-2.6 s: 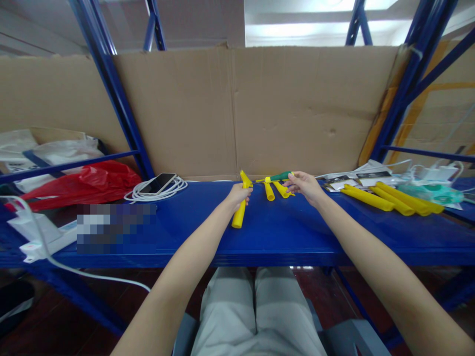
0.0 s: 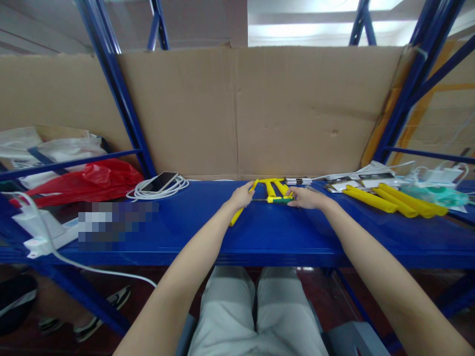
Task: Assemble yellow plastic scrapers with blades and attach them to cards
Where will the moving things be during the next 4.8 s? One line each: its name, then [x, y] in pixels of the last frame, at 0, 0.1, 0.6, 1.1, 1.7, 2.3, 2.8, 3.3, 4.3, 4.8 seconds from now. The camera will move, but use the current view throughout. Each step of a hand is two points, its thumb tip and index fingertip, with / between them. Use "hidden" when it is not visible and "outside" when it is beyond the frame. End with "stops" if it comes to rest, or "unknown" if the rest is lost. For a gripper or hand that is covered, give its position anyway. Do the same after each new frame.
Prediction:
yellow plastic scraper: [243, 202] [243, 202] [256, 195] [263, 196] [263, 197] [264, 197] [264, 197] [257, 201] [260, 200] [261, 198]
thin metal scraper blade: hidden hidden hidden hidden hidden hidden [307, 189] [275, 188] stops
left hand: [253, 191]/[253, 183] [254, 191]/[254, 182] [258, 197]/[260, 191] [264, 199]/[266, 192] [265, 200]/[267, 193] [264, 200]/[267, 193] [264, 200]/[267, 194] [269, 198]/[271, 191] [269, 197]/[272, 190] [269, 197]/[271, 188]
right hand: [289, 203]/[286, 197] [289, 204]/[286, 196] [288, 198]/[287, 196] [309, 188]/[306, 182] [302, 191]/[301, 187] [305, 193]/[301, 194] [305, 197]/[304, 199] [280, 188]/[281, 191] [277, 193]/[277, 194] [274, 192]/[276, 190]

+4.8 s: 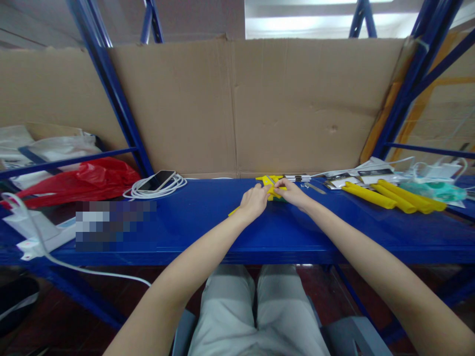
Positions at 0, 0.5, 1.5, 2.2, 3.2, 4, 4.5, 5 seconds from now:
yellow plastic scraper: [260, 196] [265, 183] [267, 185] [251, 198] [257, 199] [260, 199] stops
left hand: [268, 194]/[270, 185] [265, 188]/[262, 178] [263, 196]/[273, 182] [259, 192]/[255, 175] [268, 193]/[264, 176] [270, 197]/[268, 179] [270, 196]/[268, 179] [274, 199]/[274, 181]
right hand: [273, 189]/[275, 188] [275, 182]/[273, 176] [278, 179]/[277, 175] [312, 188]/[306, 184] [312, 188]/[311, 185] [309, 190]/[310, 187] [312, 189]/[311, 187] [287, 176]/[285, 178]

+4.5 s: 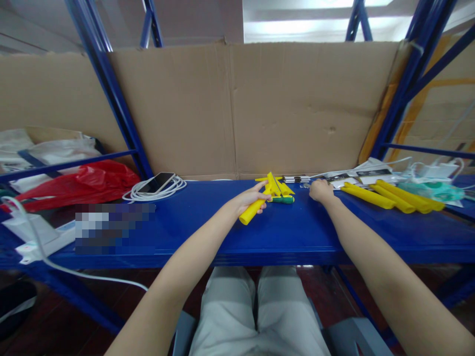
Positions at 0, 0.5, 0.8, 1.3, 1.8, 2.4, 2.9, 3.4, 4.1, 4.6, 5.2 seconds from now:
green and yellow screwdriver: [280, 200] [280, 200] [280, 200] [280, 200] [280, 200] [280, 200] [278, 199] [279, 198] [290, 178] stops
left hand: [270, 198]/[268, 181] [274, 200]/[273, 182] [273, 200]/[273, 182] [273, 201]/[272, 182] [273, 201]/[274, 180] [272, 200]/[272, 181] [260, 189]/[253, 172] [260, 188]/[253, 173] [260, 190]/[252, 175] [261, 193]/[255, 175] [263, 193]/[255, 176]
right hand: [312, 190]/[311, 188] [286, 177]/[284, 179] [279, 181]/[279, 183] [278, 183]/[279, 184] [276, 180]/[278, 177] [275, 181]/[276, 180] [281, 200]/[281, 197] [281, 200]/[277, 196] [294, 181]/[289, 175] stops

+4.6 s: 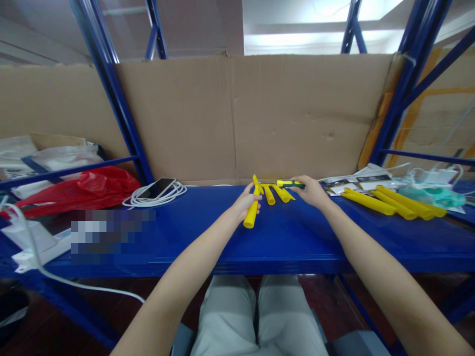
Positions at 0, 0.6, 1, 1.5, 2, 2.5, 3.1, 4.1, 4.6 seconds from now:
right hand: [291, 187]/[287, 181] [292, 186]/[288, 181] [292, 187]/[288, 182] [289, 179]/[294, 182] [283, 184]/[292, 185] [286, 179]/[292, 187] [292, 176]/[293, 189] [288, 181]/[288, 187] [288, 180]/[291, 181]

